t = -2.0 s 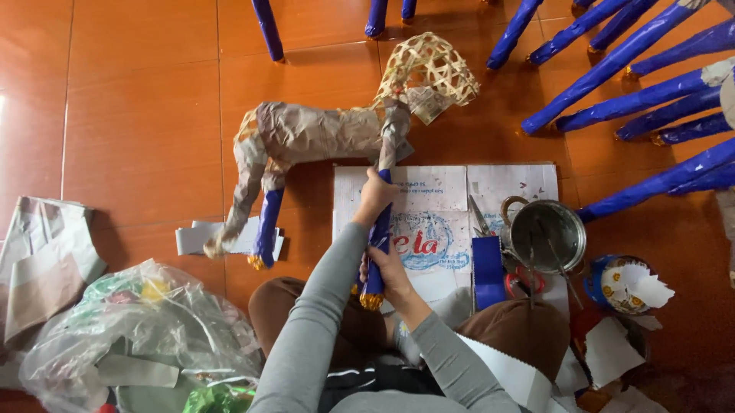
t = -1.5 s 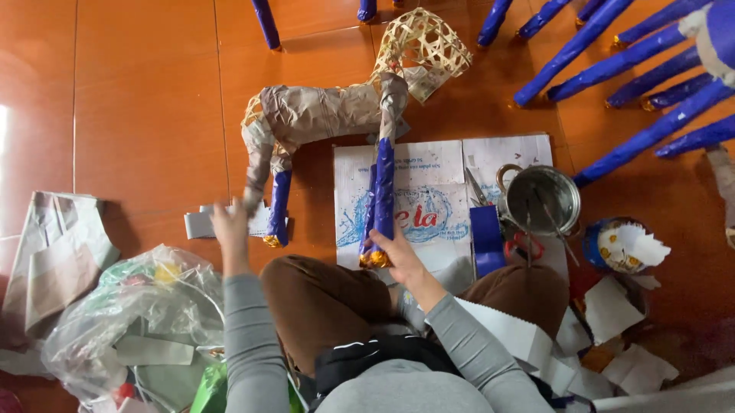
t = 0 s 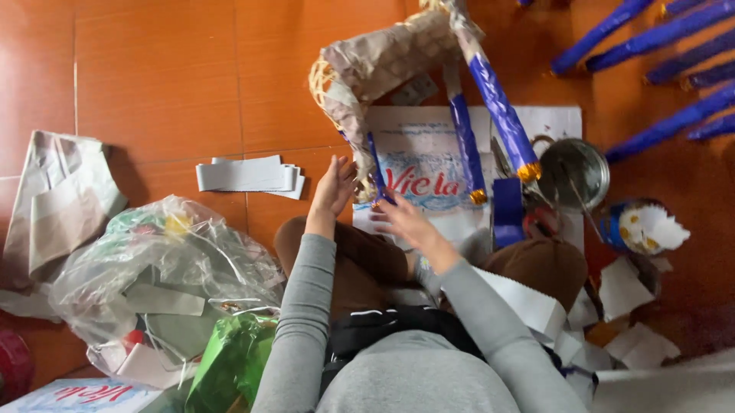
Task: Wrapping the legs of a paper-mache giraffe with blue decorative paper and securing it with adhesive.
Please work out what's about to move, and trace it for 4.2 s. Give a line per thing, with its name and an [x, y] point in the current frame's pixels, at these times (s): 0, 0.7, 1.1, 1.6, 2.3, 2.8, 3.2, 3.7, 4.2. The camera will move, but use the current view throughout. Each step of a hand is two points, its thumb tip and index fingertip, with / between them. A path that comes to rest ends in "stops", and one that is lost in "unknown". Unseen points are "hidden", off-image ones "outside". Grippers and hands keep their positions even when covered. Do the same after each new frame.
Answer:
paper-mache giraffe with bamboo frame: [388, 60] [397, 60] [403, 55] [360, 51] stops
left hand: [330, 157]/[344, 158] [360, 117]/[377, 131] [354, 109]/[367, 124] [254, 218]/[248, 213] [200, 343]/[195, 338] [182, 363]/[186, 362] [180, 354]/[176, 360] [145, 348]/[149, 353] [143, 345]/[149, 340]
right hand: [379, 201]/[383, 189] [367, 187]/[367, 187] [369, 186]/[368, 182] [408, 206]/[397, 194] [409, 236]/[402, 235] [408, 228]/[403, 228] stops

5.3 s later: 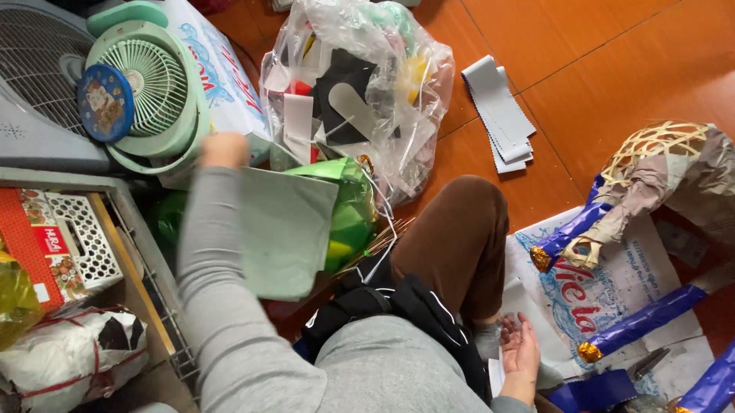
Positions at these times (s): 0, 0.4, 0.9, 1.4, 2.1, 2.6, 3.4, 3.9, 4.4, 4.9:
gray-green sheet: [279, 233] [264, 226] stops
old printed booklet: hidden hidden hidden [314, 65] [314, 64] [323, 56] [444, 233] [472, 247] [476, 262] [470, 282]
left hand: [237, 159]/[233, 155] [316, 132]/[318, 131] [322, 94]/[321, 87] [325, 87]/[316, 87] [317, 91]/[320, 86] [316, 60]/[315, 67] [422, 189]/[431, 186] [424, 199]/[436, 184] [423, 214]/[435, 197] [426, 214]/[439, 203]
right hand: [526, 321]/[520, 311] [525, 330]/[519, 322] [523, 331]/[518, 326] [522, 328]/[516, 324] [515, 332]/[510, 329] [516, 332]/[511, 328] outside outside [417, 278]/[417, 271] [418, 282]/[424, 284]

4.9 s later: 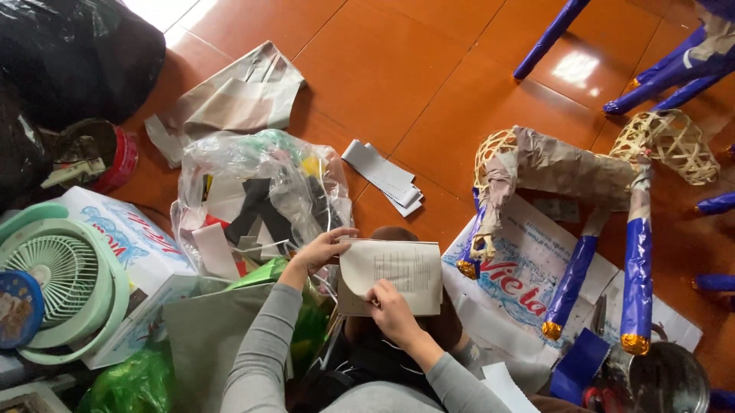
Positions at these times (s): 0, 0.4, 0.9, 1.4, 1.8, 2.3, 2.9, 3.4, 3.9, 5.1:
old printed booklet: [390, 278] [390, 276] [393, 274] [397, 290] [403, 304] [266, 316] [228, 312] stops
single printed page: hidden hidden hidden hidden [457, 327] [487, 317] [494, 311] [492, 247] [480, 246] [479, 251]
left hand: [349, 246]/[357, 233] [347, 256]/[354, 239] [343, 245]/[352, 233] [375, 268]/[387, 248] [402, 299]/[417, 295] [255, 277]/[268, 273] [466, 257]/[470, 263] [501, 203]/[490, 211] [494, 204]/[483, 209] [491, 206]/[494, 191]
right hand: [365, 304]/[370, 303] [355, 313]/[354, 309] [361, 303]/[366, 304] [411, 290]/[416, 291] [489, 293]/[488, 297] [546, 300]/[540, 309] [539, 294]/[538, 297] [543, 247]/[542, 255] [491, 215]/[503, 199] [508, 216]/[498, 223]

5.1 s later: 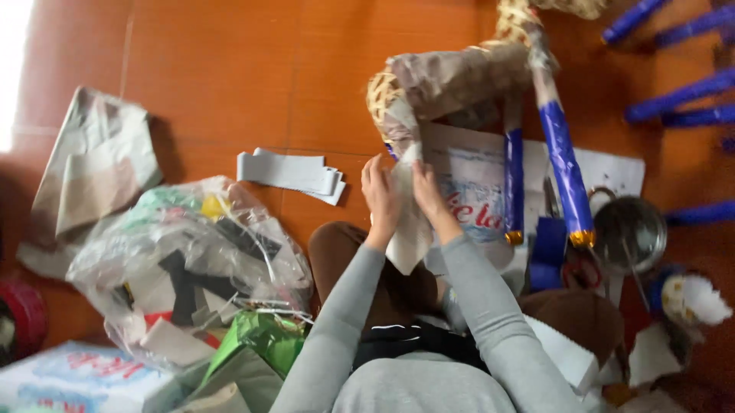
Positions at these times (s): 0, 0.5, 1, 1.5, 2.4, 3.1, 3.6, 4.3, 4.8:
paper-mache giraffe with bamboo frame: [459, 83] [463, 72] [456, 74] [457, 84] [454, 91] [447, 90] [440, 94] [442, 113] [443, 109]
single printed page: [407, 212] [421, 198] [416, 198] [413, 196] [409, 194] [405, 182] [401, 181] [405, 198] [399, 195]
left hand: [388, 171]/[383, 154] [428, 201]/[405, 176] [421, 203]/[416, 196] [422, 201]/[416, 190] [415, 202]/[407, 192] [409, 196]/[402, 189] [413, 200]/[414, 198] [423, 216]/[423, 212] [421, 210]/[425, 211]
right hand: [416, 159]/[414, 167] [426, 152]/[413, 164] [437, 172]/[436, 173] [423, 219]/[426, 210] [412, 248]/[410, 242] [405, 212]/[418, 203] [411, 199]/[411, 193] [437, 224]/[428, 207] [415, 235]/[417, 214]

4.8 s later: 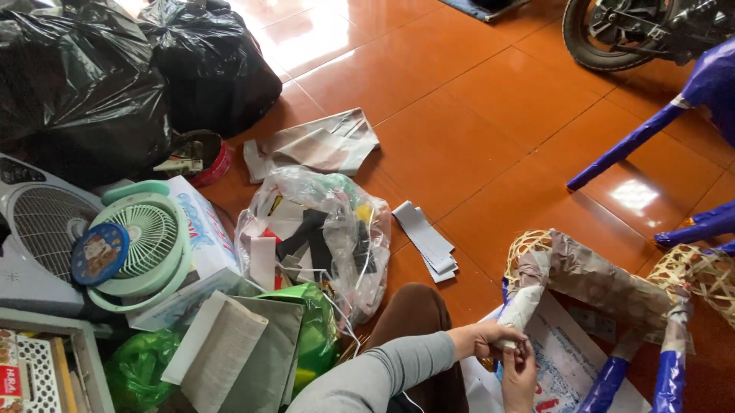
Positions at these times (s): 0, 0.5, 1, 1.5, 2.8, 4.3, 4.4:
paper-mache giraffe with bamboo frame: [606, 291] [610, 293] [608, 292] [608, 296] [603, 262] [621, 269] [621, 268]
single printed page: [518, 312] [521, 313] [520, 314] [520, 317] [523, 290] [524, 293] [530, 293]
left hand: [524, 339]/[525, 343] [524, 339]/[522, 337] [523, 340]/[520, 342] [521, 341]/[521, 346] [503, 309]/[498, 304] [485, 278]/[497, 276] [497, 270]/[493, 278]
right hand: [507, 348]/[518, 338] [519, 346]/[508, 329] [507, 346]/[536, 337] [492, 346]/[533, 331] outside outside outside

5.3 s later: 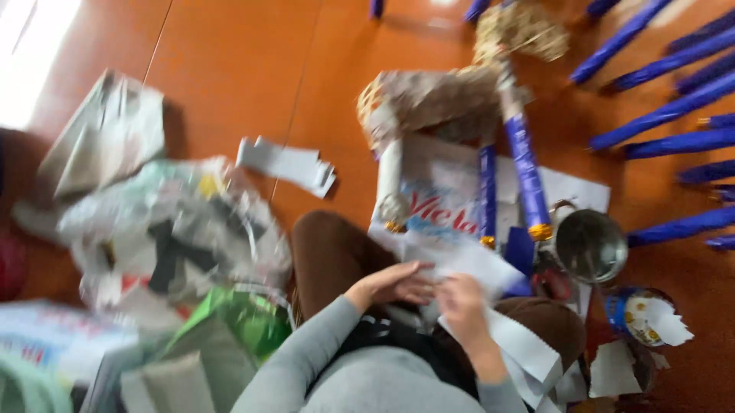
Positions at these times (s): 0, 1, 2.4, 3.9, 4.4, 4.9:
paper-mache giraffe with bamboo frame: [439, 101] [439, 101] [426, 99] [426, 111] [430, 106] [431, 108]
gold foil piece with white back: [465, 266] [380, 230] [369, 213] [393, 224] stops
left hand: [412, 266]/[425, 269] [361, 212]/[366, 221] [376, 217]/[374, 217] [400, 215]/[379, 196] [399, 214]/[390, 204] [399, 212]/[392, 203]
right hand: [442, 294]/[444, 288] [403, 234]/[411, 232] [376, 207]/[384, 204] [380, 208]/[396, 189] [422, 229]/[413, 215] [394, 221]/[404, 226]

